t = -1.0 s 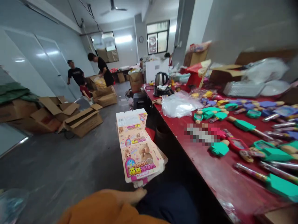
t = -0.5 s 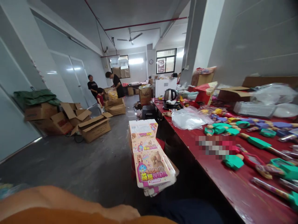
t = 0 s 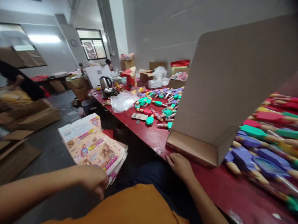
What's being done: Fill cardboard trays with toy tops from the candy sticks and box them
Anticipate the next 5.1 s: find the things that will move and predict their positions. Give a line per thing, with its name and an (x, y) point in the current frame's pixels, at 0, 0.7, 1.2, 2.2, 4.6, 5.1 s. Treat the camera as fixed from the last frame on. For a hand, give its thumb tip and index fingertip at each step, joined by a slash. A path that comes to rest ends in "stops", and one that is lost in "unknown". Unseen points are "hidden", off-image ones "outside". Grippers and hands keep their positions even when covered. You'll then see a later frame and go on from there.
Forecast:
cardboard display tray with tall back: (214, 106) (214, 106) (214, 106) (214, 106) (224, 122) (226, 126)
red bear-top candy stick: (157, 116) (157, 116) (161, 124) (174, 152) (155, 119) (155, 119)
green bear-top candy stick: (174, 128) (174, 128) (174, 128) (174, 128) hidden (183, 128)
right hand: (167, 154)/(169, 161) (170, 151)/(172, 159) (171, 147)/(173, 157) (167, 150)/(171, 145) unknown

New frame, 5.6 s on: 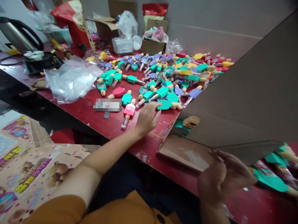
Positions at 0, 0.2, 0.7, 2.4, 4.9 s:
green bear-top candy stick: (164, 105) (163, 107) (205, 167) (145, 131) (145, 131)
green bear-top candy stick: (148, 96) (148, 96) (148, 96) (210, 167) (145, 146)
left hand: (158, 118)/(164, 115) (155, 108)/(159, 102) (173, 184)/(174, 161) (160, 151)/(157, 146) unknown
right hand: (210, 161)/(220, 158) (202, 168)/(206, 166) (223, 154)/(220, 163) (246, 168)/(248, 175) (272, 124)/(271, 128)

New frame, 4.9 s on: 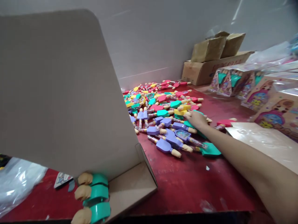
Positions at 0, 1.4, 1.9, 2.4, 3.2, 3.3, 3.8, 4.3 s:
cardboard display tray with tall back: (84, 131) (84, 131) (84, 131) (116, 121) (106, 122) (104, 123) (87, 136) (88, 139)
yellow bear-top candy stick: (181, 113) (113, 164) stops
yellow bear-top candy stick: hidden (174, 119) hidden hidden (113, 174) stops
right hand: (186, 114)/(188, 116) (143, 138)/(144, 137) (174, 114)/(178, 116) unknown

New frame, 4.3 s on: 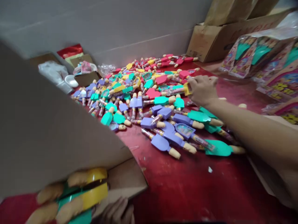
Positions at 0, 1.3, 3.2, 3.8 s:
cardboard display tray with tall back: (56, 143) (102, 118) (50, 164) (50, 164)
yellow bear-top candy stick: (188, 89) outside outside outside
green bear-top candy stick: (218, 148) (218, 148) hidden (101, 199)
left hand: (126, 209)/(132, 205) (87, 212)/(89, 199) outside outside/(89, 190)
right hand: (189, 91)/(187, 86) outside unknown

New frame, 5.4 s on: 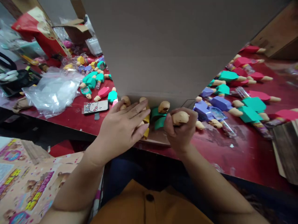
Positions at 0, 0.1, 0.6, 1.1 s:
green bear-top candy stick: (164, 122) (157, 118) stops
purple bear-top candy stick: (192, 115) (192, 115) (192, 115) (171, 136)
right hand: (163, 116)/(170, 116) (152, 116)/(157, 115) (196, 124)/(196, 120) (195, 135)/(187, 124)

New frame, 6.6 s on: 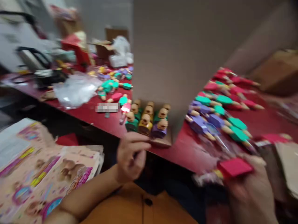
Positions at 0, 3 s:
red bear-top candy stick: (234, 168) (185, 118)
left hand: (145, 150)/(154, 147) (177, 123)/(179, 111)
right hand: (248, 146)/(248, 154) (258, 129)/(253, 129)

